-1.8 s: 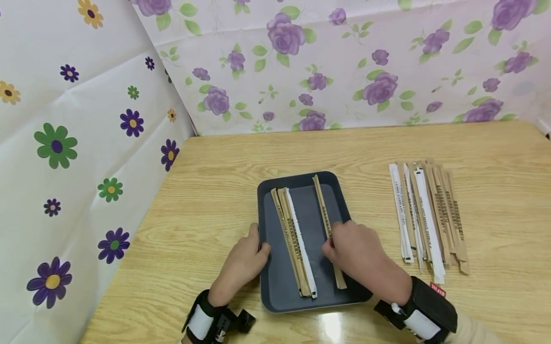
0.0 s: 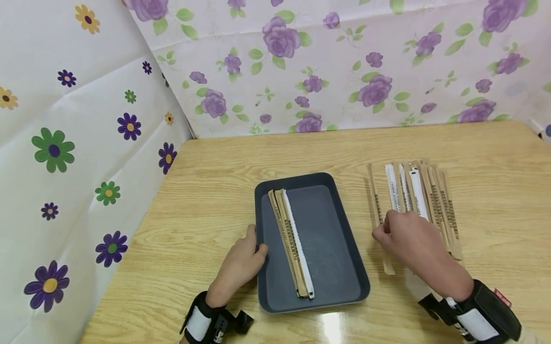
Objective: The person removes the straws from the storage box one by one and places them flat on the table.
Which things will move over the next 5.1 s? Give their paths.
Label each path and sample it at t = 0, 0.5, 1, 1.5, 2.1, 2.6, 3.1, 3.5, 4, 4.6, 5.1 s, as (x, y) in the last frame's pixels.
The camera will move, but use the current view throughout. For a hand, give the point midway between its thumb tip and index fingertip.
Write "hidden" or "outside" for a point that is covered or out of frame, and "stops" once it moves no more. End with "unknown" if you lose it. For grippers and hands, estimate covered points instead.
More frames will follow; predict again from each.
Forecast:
brown paper-wrapped straw: (380, 219) (385, 219) (393, 220) (404, 218) (411, 217) stops
white paper-wrapped straw: (298, 243) (298, 243) (298, 243) (298, 243) (298, 243) (298, 243) (298, 243) (297, 241) (305, 238) (321, 224) (329, 214)
right hand: (382, 232) (387, 234) (393, 235) (405, 236) (408, 232) (343, 240) (304, 267) (303, 267) (314, 255) (331, 247) (339, 240)

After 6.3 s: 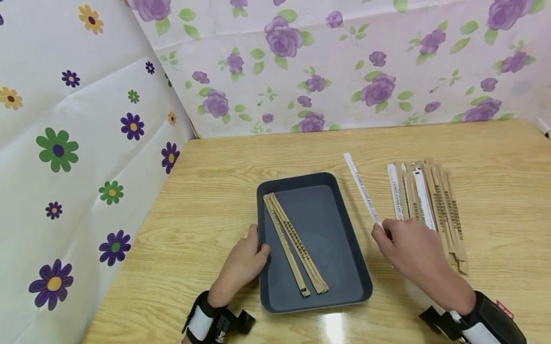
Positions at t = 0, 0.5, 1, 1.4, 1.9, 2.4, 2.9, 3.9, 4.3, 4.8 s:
white paper-wrapped straw: (369, 205) (390, 205) (402, 204) (407, 204) (407, 206) (389, 219) stops
brown paper-wrapped straw: (299, 242) (299, 242) (299, 242) (299, 242) (299, 242) (299, 242) (299, 242) (300, 237) (306, 232) (339, 220)
right hand: (379, 233) (398, 234) (406, 234) (411, 235) (413, 235) (404, 233) (344, 228) (310, 262) (314, 253) (344, 237)

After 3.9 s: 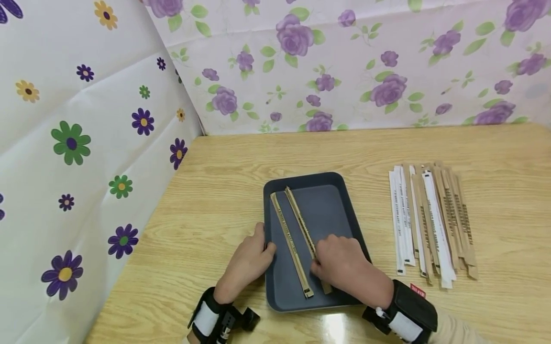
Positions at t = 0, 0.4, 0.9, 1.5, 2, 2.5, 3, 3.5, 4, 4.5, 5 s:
brown paper-wrapped straw: (307, 236) (313, 232) (347, 220) (384, 213) (409, 216) (428, 218) (443, 217) (450, 216) stops
right hand: (317, 262) (321, 252) (352, 238) (388, 237) (410, 238) (429, 239) (439, 238) (442, 240) (441, 241) (441, 241) (384, 235)

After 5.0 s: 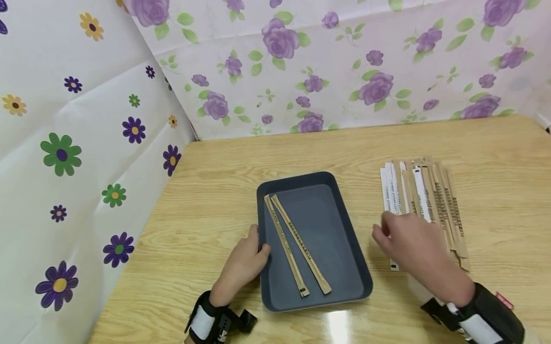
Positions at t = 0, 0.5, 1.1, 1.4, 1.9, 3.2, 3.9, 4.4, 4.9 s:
brown paper-wrapped straw: (300, 244) (300, 244) (302, 242) (304, 238) (327, 220) (439, 212) (446, 215) stops
right hand: (375, 231) (321, 242) (315, 261) (313, 252) (334, 237) (437, 231) (440, 237) (432, 235) (348, 221)

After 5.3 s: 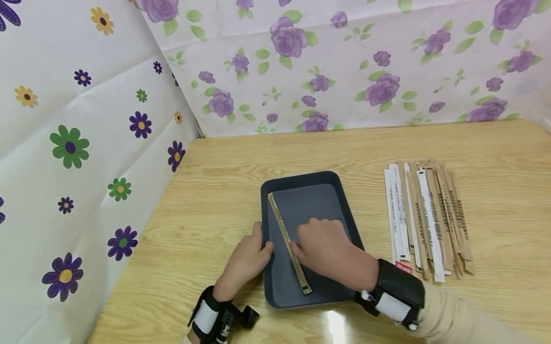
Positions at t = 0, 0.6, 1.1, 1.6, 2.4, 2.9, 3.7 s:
brown paper-wrapped straw: (288, 243) (290, 243) (313, 228) (367, 221) (405, 227) (411, 228) hidden
right hand: (299, 247) (291, 253) (314, 241) (367, 233) (400, 244) (410, 244) unknown

